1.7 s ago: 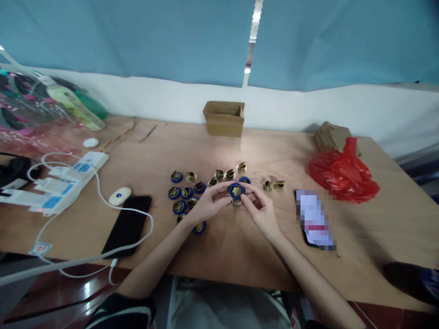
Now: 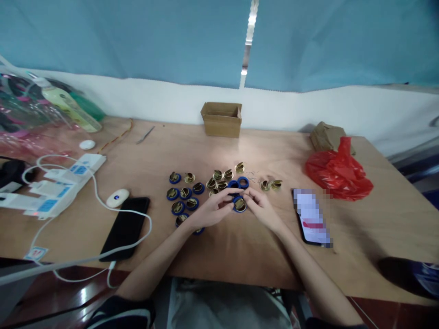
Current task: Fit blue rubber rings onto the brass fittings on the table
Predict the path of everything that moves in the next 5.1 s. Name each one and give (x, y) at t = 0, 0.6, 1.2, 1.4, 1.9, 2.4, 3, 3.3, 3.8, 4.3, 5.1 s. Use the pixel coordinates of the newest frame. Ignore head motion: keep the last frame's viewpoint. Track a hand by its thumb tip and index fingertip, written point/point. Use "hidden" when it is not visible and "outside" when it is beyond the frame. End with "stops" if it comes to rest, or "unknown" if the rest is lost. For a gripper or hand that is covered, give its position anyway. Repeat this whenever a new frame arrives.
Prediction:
blue rubber ring: (238, 201) (238, 196) (235, 192) (235, 192) (229, 191) (228, 192) (233, 195) (230, 192) (233, 193) stops
round brass fitting: (240, 205) (238, 196) (235, 194) (235, 194) (228, 190) (228, 191) (234, 195) (230, 192) (234, 194) stops
left hand: (234, 205)/(245, 190) (234, 199)/(242, 187) (232, 196)/(239, 185) (232, 193)/(237, 184) (234, 200)/(230, 179) (233, 199)/(234, 185) (237, 202)/(238, 188) (236, 201)/(236, 184) (234, 204)/(236, 185) (235, 197)/(240, 191) (235, 196)/(239, 192)
right hand: (242, 195)/(245, 204) (243, 190)/(239, 194) (241, 194)/(238, 190) (242, 192)/(239, 192) (246, 192)/(244, 182) (260, 184)/(255, 180) (251, 177)/(250, 178) (251, 170)/(253, 173) (250, 190)/(248, 190) (249, 189)/(248, 198) (243, 194)/(240, 201)

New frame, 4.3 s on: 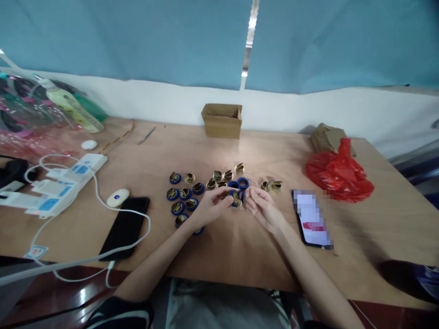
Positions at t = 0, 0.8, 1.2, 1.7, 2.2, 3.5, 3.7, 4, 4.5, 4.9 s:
left hand: (235, 197)/(240, 191) (234, 197)/(239, 193) (235, 197)/(240, 192) (234, 200)/(240, 188) (235, 203)/(239, 187) (232, 207)/(234, 206) (229, 206)/(231, 203) (231, 207)/(232, 205) (231, 211)/(233, 208) (231, 211)/(234, 206)
right hand: (249, 189)/(248, 198) (243, 195)/(240, 201) (241, 197)/(239, 203) (238, 199)/(242, 202) (235, 201)/(240, 205) (233, 212)/(227, 215) (234, 212)/(226, 211) stops

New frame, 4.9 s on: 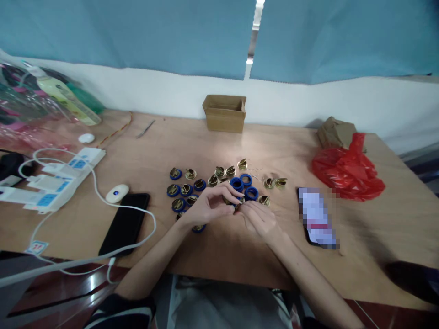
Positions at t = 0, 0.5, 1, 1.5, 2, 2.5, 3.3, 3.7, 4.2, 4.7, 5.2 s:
round brass fitting: (235, 204) (233, 201) (235, 198) (237, 199) (238, 199) (238, 199) (236, 199) (238, 200) (237, 199) (235, 198) (233, 195)
left hand: (234, 211)/(238, 205) (233, 205)/(236, 201) (235, 205)/(236, 199) (236, 207)/(236, 202) (237, 205)/(236, 201) (237, 206)/(235, 200) (235, 202)/(235, 196) (236, 206)/(234, 199) (239, 204)/(240, 195) (237, 203)/(242, 193) (228, 195)/(236, 185)
right hand: (240, 210)/(232, 209) (243, 207)/(235, 208) (242, 200)/(242, 207) (247, 198)/(244, 207) (248, 197)/(245, 205) (248, 197)/(245, 206) (245, 200)/(243, 208) (242, 197)/(244, 207) (240, 196)/(246, 212) (240, 196)/(245, 212) (239, 199)/(236, 203)

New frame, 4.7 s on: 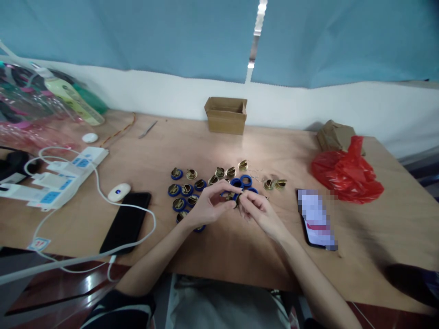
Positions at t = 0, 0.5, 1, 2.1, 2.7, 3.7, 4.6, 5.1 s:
blue rubber ring: (234, 196) (233, 195) (234, 196) (236, 196) (235, 197) (237, 196) (183, 164) (183, 167)
round brass fitting: (235, 198) (233, 195) (234, 196) (236, 196) (235, 198) (237, 197) (182, 163) (182, 165)
left hand: (237, 202)/(242, 193) (229, 195)/(236, 185) (231, 184)/(240, 184) (233, 189)/(245, 186) (234, 190)/(246, 188) (238, 194)/(246, 188) (186, 167)/(187, 159) (184, 172)/(191, 166)
right hand: (240, 196)/(245, 211) (239, 199)/(236, 203) (240, 199)/(239, 197) (243, 204)/(237, 190) (239, 208)/(233, 192) (241, 206)/(235, 192) (253, 188)/(249, 187) (247, 191)/(244, 192)

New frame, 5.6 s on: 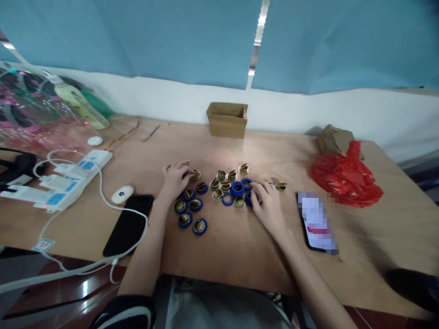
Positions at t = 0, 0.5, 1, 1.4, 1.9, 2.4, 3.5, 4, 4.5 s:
round brass fitting: (195, 175) (215, 179) (224, 183) (233, 191) (237, 192) (239, 192) (238, 191) (237, 192) (239, 195)
blue rubber ring: (250, 198) (237, 188) (243, 184) (234, 191) (236, 190) stops
left hand: (191, 173)/(193, 174) (213, 173)/(213, 177) (224, 182)/(226, 176) (231, 194)/(234, 182) (232, 190)/(238, 180) (233, 191)/(236, 180) (234, 201)/(240, 183) (234, 201)/(238, 184) (235, 197)/(242, 190)
right hand: (253, 191)/(248, 186) (241, 192)/(238, 189) (244, 194)/(240, 187) (235, 201)/(237, 183) (236, 199)/(236, 181) (244, 193)/(237, 186) (244, 193)/(238, 193) (242, 196)/(237, 193) (245, 195)/(240, 196)

